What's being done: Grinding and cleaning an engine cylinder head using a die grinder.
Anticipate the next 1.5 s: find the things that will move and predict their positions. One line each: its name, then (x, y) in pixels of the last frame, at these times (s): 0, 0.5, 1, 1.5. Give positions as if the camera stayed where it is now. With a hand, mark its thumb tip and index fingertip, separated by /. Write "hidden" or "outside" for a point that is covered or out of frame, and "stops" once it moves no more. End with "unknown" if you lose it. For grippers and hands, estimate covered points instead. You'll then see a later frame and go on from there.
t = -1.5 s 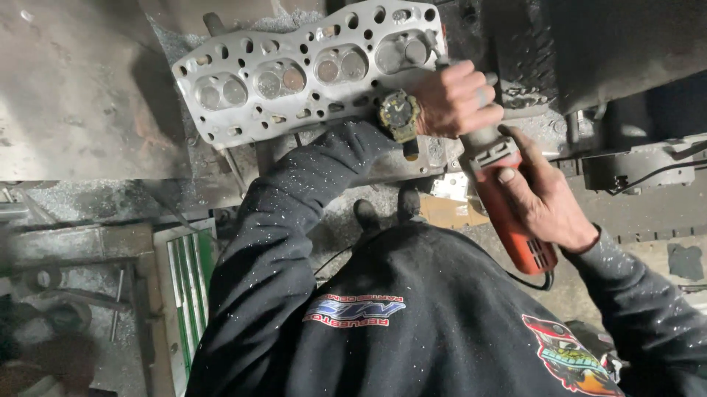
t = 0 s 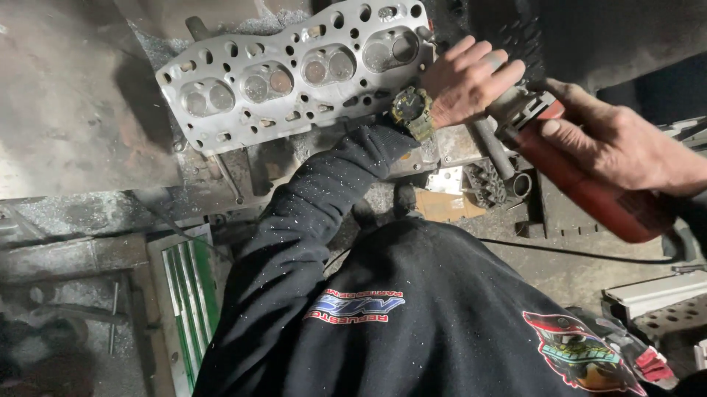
red electric die grinder: (558, 143) (571, 88) (533, 179) (503, 216)
left hand: (520, 86)/(511, 67) (499, 49)/(504, 21) (520, 104)/(507, 95) (517, 122)/(529, 122)
right hand: (552, 132)/(549, 78) (555, 111)/(535, 64) (535, 156)/(534, 113) (538, 186)/(529, 154)

